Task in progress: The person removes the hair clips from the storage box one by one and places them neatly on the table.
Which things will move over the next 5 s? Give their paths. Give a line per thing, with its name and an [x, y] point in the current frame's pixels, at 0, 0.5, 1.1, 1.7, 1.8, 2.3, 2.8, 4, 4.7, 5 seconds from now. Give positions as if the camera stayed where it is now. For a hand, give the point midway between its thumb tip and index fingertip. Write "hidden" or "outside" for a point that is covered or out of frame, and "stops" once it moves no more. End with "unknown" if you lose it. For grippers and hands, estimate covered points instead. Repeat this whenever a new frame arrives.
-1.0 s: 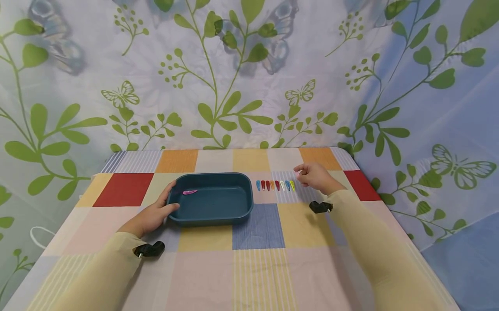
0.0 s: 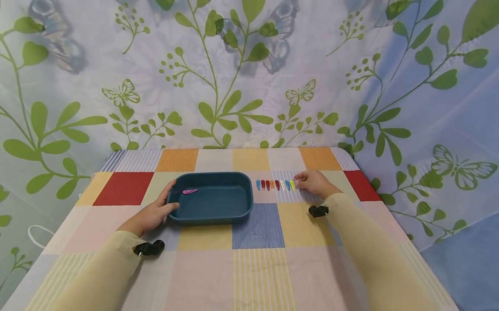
right hand: [300, 183] [299, 182] [299, 183] [299, 183] [300, 183] [299, 183] [300, 180] [191, 190] [190, 198] [191, 200]

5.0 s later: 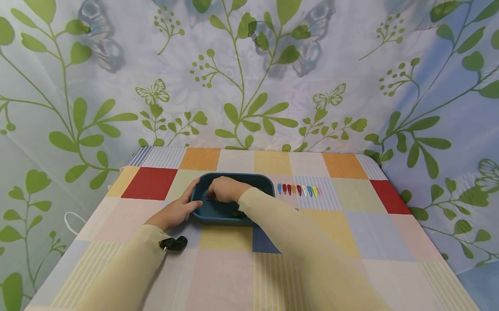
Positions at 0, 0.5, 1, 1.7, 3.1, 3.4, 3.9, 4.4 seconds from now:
magenta hair clip: [210, 194] [214, 191] [235, 173] [303, 168] [324, 189] stops
right hand: [214, 199] [215, 193] [237, 173] [305, 166] [328, 189] stops

